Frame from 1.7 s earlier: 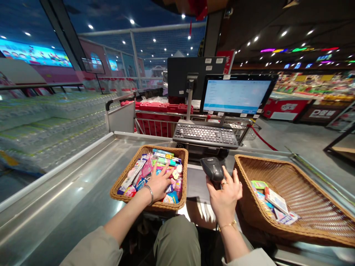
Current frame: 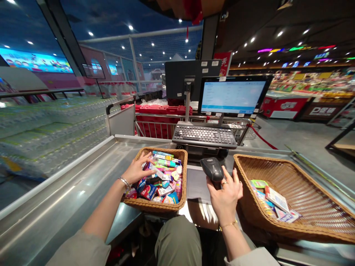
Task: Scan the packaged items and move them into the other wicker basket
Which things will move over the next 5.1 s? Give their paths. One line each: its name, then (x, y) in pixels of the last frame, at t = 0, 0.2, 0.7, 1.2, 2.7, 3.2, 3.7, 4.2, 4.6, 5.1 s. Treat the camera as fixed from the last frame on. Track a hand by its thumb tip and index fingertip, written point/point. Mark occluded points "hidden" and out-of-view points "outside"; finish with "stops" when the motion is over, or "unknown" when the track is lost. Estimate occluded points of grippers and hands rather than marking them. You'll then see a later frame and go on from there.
black handheld barcode scanner: (212, 169) (213, 169) (214, 170) (215, 170) (213, 173) (213, 173) (226, 172) (254, 172) (282, 175) (327, 187)
slim white box with dark blue end: (159, 174) (155, 175) (162, 176) (164, 175) (194, 154) (196, 153) (202, 153) (216, 155) (228, 158) (252, 175)
left hand: (155, 171)/(154, 166) (149, 175)/(148, 168) (157, 182)/(158, 173) (159, 178)/(159, 175) (192, 159)/(191, 156) (194, 158)/(193, 154) (202, 158)/(201, 154) (217, 158)/(215, 154) (230, 160)/(230, 156) (254, 164)/(260, 162)
right hand: (209, 179)/(214, 175) (210, 179)/(215, 175) (211, 180)/(215, 175) (212, 179)/(217, 177) (214, 183)/(215, 178) (216, 184)/(216, 178) (227, 183)/(229, 178) (250, 181)/(256, 178) (273, 183)/(282, 182) (311, 189)/(326, 193)

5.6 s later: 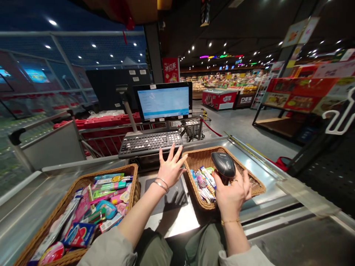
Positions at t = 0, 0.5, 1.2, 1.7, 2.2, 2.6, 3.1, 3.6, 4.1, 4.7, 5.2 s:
black handheld barcode scanner: (223, 165) (193, 164) (164, 169) (155, 173) (152, 175) stops
small pink oval container: hidden hidden hidden hidden hidden hidden hidden hidden hidden (105, 208) (103, 216)
left hand: (186, 169)/(188, 155) (166, 180)/(162, 162) (133, 190)/(130, 173) (122, 200)/(121, 183) (123, 204)/(123, 188) (130, 208)/(131, 200) (127, 211)/(122, 210) (121, 216)/(129, 200) (124, 214)/(128, 209) (95, 215)/(98, 207) (92, 224)/(98, 215)
right hand: (216, 172)/(226, 169) (187, 173)/(195, 167) (162, 180)/(166, 175) (152, 183)/(158, 181) (150, 186)/(155, 182) stops

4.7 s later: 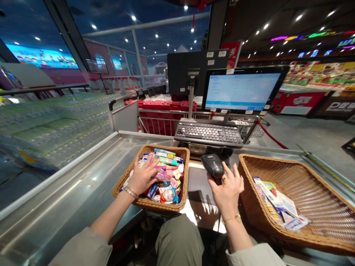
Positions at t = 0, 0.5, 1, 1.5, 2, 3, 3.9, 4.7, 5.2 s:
small pink oval container: (165, 174) (163, 180) (168, 184) (169, 185) (174, 185) (175, 162) (193, 152) (195, 150) (196, 148)
left hand: (158, 177)/(160, 172) (157, 183)/(160, 178) (163, 183)/(161, 171) (164, 188)/(164, 176) (175, 193)/(175, 177) (172, 164)/(173, 159) (188, 155)/(191, 147) (191, 154)/(193, 146) (192, 153)/(194, 144)
right hand: (210, 174)/(214, 173) (211, 175)/(215, 172) (212, 175)/(215, 173) (211, 175)/(215, 174) (212, 176)/(215, 175) (213, 177)/(217, 175) (212, 180)/(214, 175) (215, 182)/(215, 176) (217, 183)/(217, 176)

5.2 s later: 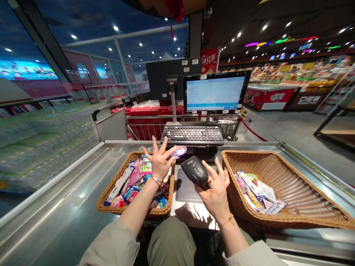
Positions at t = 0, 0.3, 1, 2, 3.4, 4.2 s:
black handheld barcode scanner: (195, 171) (195, 171) (196, 171) (237, 164) (318, 171) (249, 156)
small pink oval container: (179, 151) (178, 151) (177, 150) (204, 153) (242, 176) (242, 176)
left hand: (175, 156)/(176, 147) (174, 155)/(175, 146) (173, 153)/(175, 146) (203, 156)/(206, 147) (256, 168)/(261, 157) (213, 167)/(210, 151)
right hand: (198, 181)/(197, 174) (198, 181)/(198, 175) (200, 182)/(199, 175) (232, 174)/(238, 169) (306, 177)/(310, 181) (243, 163)/(247, 163)

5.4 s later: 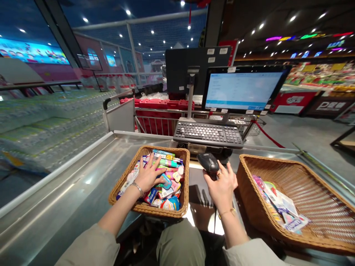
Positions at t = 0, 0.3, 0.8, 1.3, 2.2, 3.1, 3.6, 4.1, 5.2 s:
black handheld barcode scanner: (209, 163) (206, 163) (206, 163) (207, 163) (210, 163) (214, 164) (216, 166) (216, 168) (224, 167)
small flat turquoise tin: (165, 181) (165, 182) (169, 173) (170, 169) (176, 179) (185, 158) (198, 152) (203, 150) (208, 150)
left hand: (164, 181)/(166, 169) (165, 182)/(164, 175) (166, 174)/(164, 171) (166, 174)/(166, 172) (174, 181)/(176, 173) (178, 160)/(179, 158) (190, 154)/(191, 152) (194, 152)/(197, 150) (198, 152)/(202, 150)
right hand: (207, 172)/(209, 170) (204, 171)/(207, 170) (204, 171)/(206, 171) (205, 172)/(208, 170) (208, 172)/(210, 171) (214, 174)/(215, 172) (215, 177)/(218, 173) (216, 180)/(219, 174) (223, 179)/(226, 174)

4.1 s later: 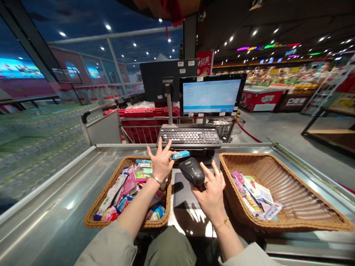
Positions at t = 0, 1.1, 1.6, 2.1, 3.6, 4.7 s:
black handheld barcode scanner: (192, 171) (199, 169) (217, 167) (241, 165) (303, 176) (214, 166)
small flat turquoise tin: (180, 155) (185, 155) (198, 156) (214, 157) (260, 200) hidden
left hand: (173, 158)/(176, 155) (177, 157)/(180, 155) (189, 158)/(192, 155) (204, 159)/(208, 155) (245, 173)/(249, 160) unknown
right hand: (193, 182)/(195, 176) (198, 180)/(201, 175) (215, 177)/(221, 167) (237, 175)/(244, 167) (290, 180)/(294, 183) (209, 175)/(214, 171)

